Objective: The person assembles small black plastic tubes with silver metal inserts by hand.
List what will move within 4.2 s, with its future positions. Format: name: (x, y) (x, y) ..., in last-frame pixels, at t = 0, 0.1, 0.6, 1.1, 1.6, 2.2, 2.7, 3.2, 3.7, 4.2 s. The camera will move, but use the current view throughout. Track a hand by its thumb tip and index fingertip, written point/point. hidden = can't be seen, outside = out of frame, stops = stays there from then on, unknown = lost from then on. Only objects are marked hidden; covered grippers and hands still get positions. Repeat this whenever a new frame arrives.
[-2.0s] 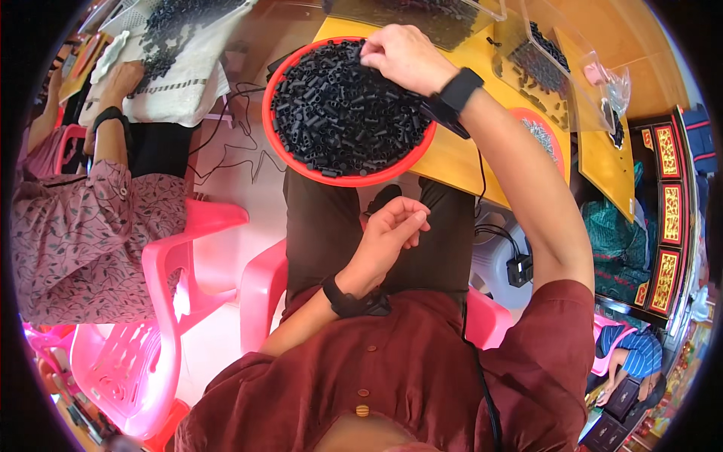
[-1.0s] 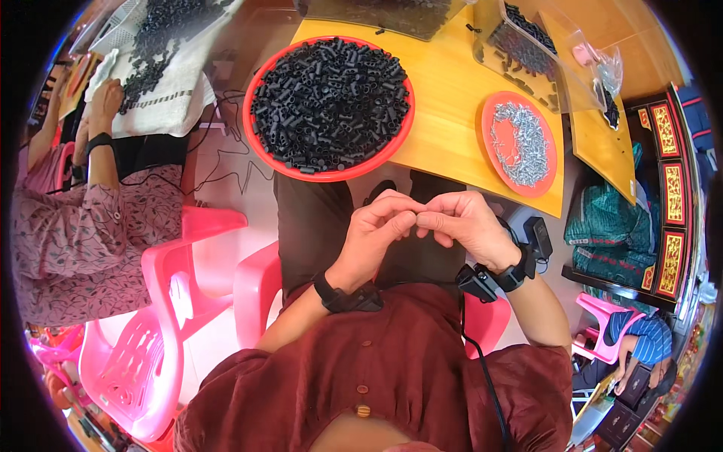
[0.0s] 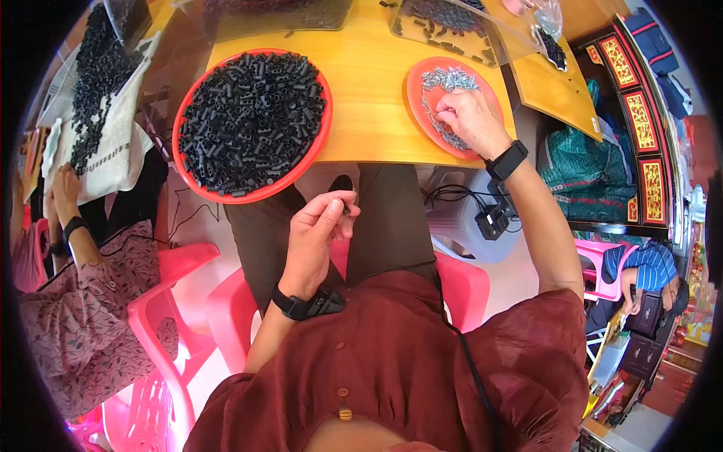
small black plastic tube: (347, 209) (346, 209) (360, 211) (375, 212) (368, 216) (359, 208) (355, 203) (361, 205) (355, 199) (346, 200)
silver metal insert: hidden hidden hidden (381, 208) (372, 209) (359, 210) (355, 203) (358, 206) (361, 199) hidden
right hand: (443, 115)/(446, 112) (444, 114)/(448, 112) (453, 109)/(455, 106) (388, 206)/(386, 189) (375, 213)/(374, 197) (372, 209)/(371, 206) (366, 203)/(369, 199) (371, 205)/(366, 203) (444, 106)/(442, 95) (360, 202)/(351, 195)

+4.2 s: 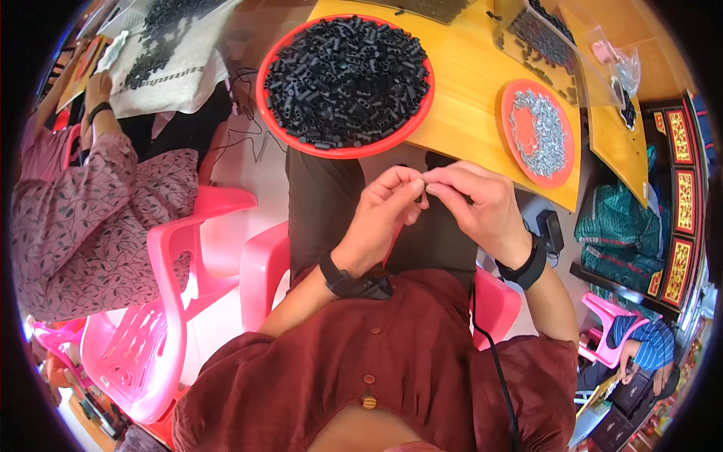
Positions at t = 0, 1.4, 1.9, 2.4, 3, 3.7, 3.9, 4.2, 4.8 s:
small black plastic tube: (424, 184) (424, 191) (415, 182) (415, 189) (415, 182) (429, 195) (438, 210) (442, 215) (461, 221)
short black plastic piece: (399, 12) (399, 12) (399, 12) (401, 11) (416, 62) (441, 210) (448, 227) (447, 227) (465, 232)
left hand: (417, 181)/(423, 182) (417, 186)/(420, 177) (405, 183)/(412, 173) (403, 183)/(410, 177) (404, 178)/(412, 171) (419, 191)/(425, 179) (427, 203)/(435, 191) (430, 204)/(439, 195) (453, 218)/(459, 229)
right hand: (441, 189)/(435, 179) (443, 190)/(439, 181) (436, 179)/(440, 171) (407, 14)/(400, 6) (453, 38)/(457, 45) (445, 217)/(457, 191) (450, 229)/(471, 205) (451, 234)/(471, 211) (456, 244)/(467, 210)

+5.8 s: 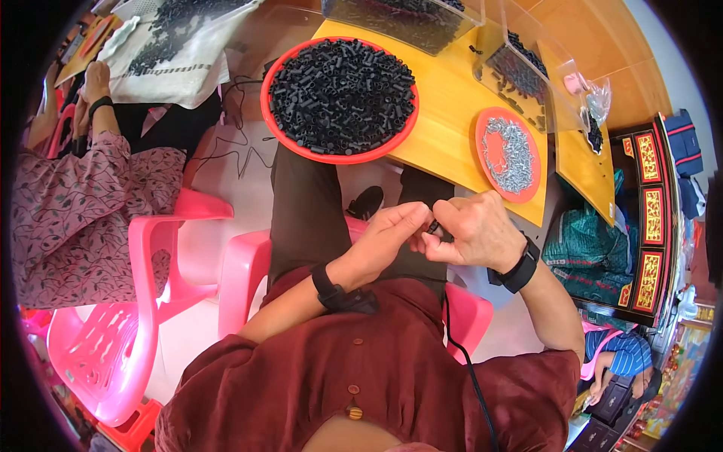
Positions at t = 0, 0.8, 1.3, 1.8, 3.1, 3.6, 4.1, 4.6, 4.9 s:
small black plastic tube: hidden hidden hidden (395, 165) (389, 191) (398, 193) (401, 193) (399, 184) (394, 180)
silver metal insert: hidden hidden hidden hidden hidden hidden (404, 195) (401, 188) (395, 182)
left hand: (423, 206)/(432, 234) (411, 197)/(424, 215) (400, 184)/(416, 200) (384, 175)/(401, 173) (381, 187)/(388, 180) (388, 188)/(399, 180) (392, 190)/(399, 180) (391, 184)/(396, 176) (387, 179)/(394, 170)
right hand: (428, 237)/(454, 226) (418, 104)/(417, 92) (364, 125)/(362, 111) (401, 174)/(406, 157) (501, 164)/(501, 164) (504, 164)/(507, 164) (413, 205)/(413, 184) (406, 194)/(410, 171) (402, 184)/(408, 168)

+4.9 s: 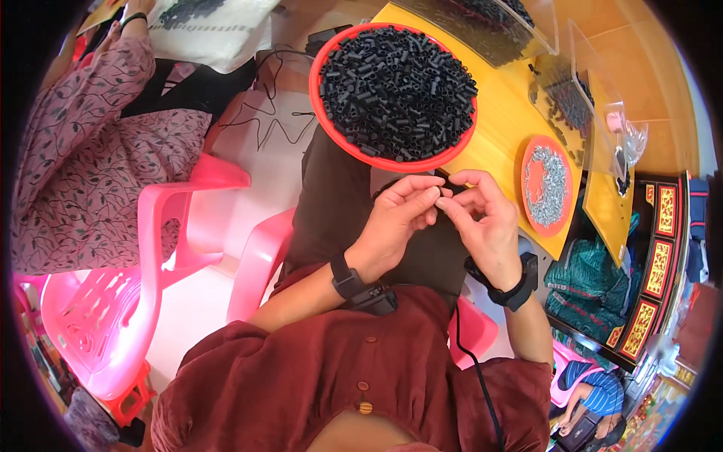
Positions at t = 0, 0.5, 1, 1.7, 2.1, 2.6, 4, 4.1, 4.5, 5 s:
small black plastic tube: (438, 193) (443, 194) (441, 189) (437, 191) (434, 191) (435, 196) (447, 210) (450, 215) (458, 233) (461, 248)
short black plastic piece: hidden hidden hidden (443, 92) (471, 177) (444, 207) (449, 217) (452, 220) (459, 236) (464, 252)
left hand: (432, 191)/(439, 182) (434, 188)/(444, 182) (432, 183)/(441, 177) (429, 185)/(438, 179) (424, 184)/(434, 177) (426, 189)/(437, 183) (441, 209)/(445, 194) (445, 213)/(446, 194) (453, 225)/(452, 244) (461, 241)/(455, 258)
right hand: (448, 201)/(457, 185) (356, 52)/(355, 46) (357, 58)/(354, 52) (454, 93)/(458, 95) (477, 184)/(467, 168) (447, 217)/(458, 187) (447, 229)/(462, 204) (449, 235)/(463, 211) (456, 245)/(474, 225) (456, 262)/(476, 244)

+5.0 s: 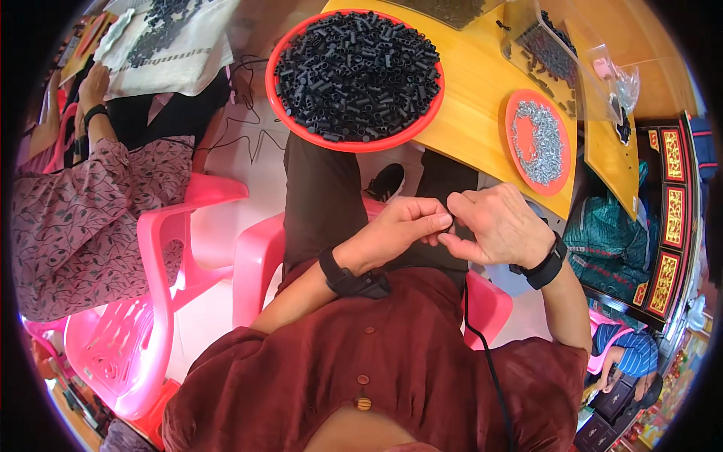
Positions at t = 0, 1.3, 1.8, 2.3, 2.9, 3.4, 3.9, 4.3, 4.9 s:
left hand: (449, 215)/(447, 234) (431, 189)/(447, 202) (442, 191)/(452, 197) (447, 204)/(449, 201) (446, 199)/(447, 197) (445, 199)/(445, 198) (445, 200)/(445, 198) (443, 201)/(445, 198) (435, 220)/(422, 228)
right hand: (447, 238)/(466, 216) (508, 100)/(533, 120) (494, 25)/(497, 11) (339, 40)/(324, 31) (399, 84)/(370, 67) (425, 76)/(406, 65) (407, 63)/(392, 48) (438, 33)/(421, 24) (491, 138)/(487, 131)

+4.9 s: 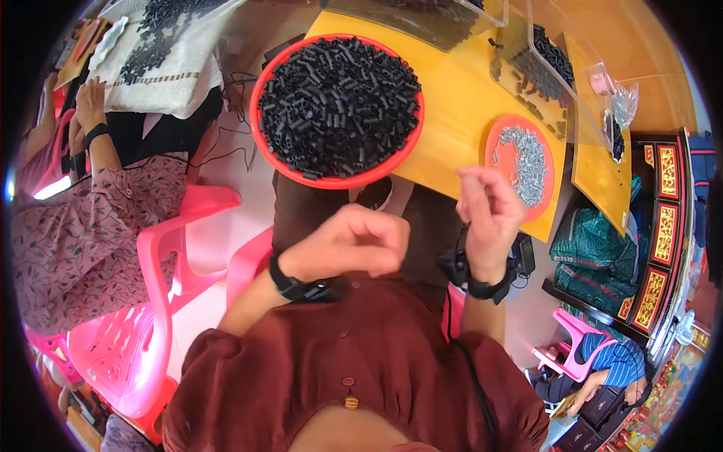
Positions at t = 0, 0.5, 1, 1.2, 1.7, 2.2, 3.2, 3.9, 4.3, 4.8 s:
left hand: (397, 264)/(386, 269) outside outside outside outside outside (416, 232)/(399, 245) (410, 226)/(396, 240) (408, 226)/(395, 239) (412, 223)/(401, 232)
right hand: (463, 180)/(460, 172) (433, 236)/(430, 232) (463, 221)/(450, 216) (470, 222)/(456, 217) (458, 220)/(444, 217) (449, 218)/(436, 216) outside outside outside outside

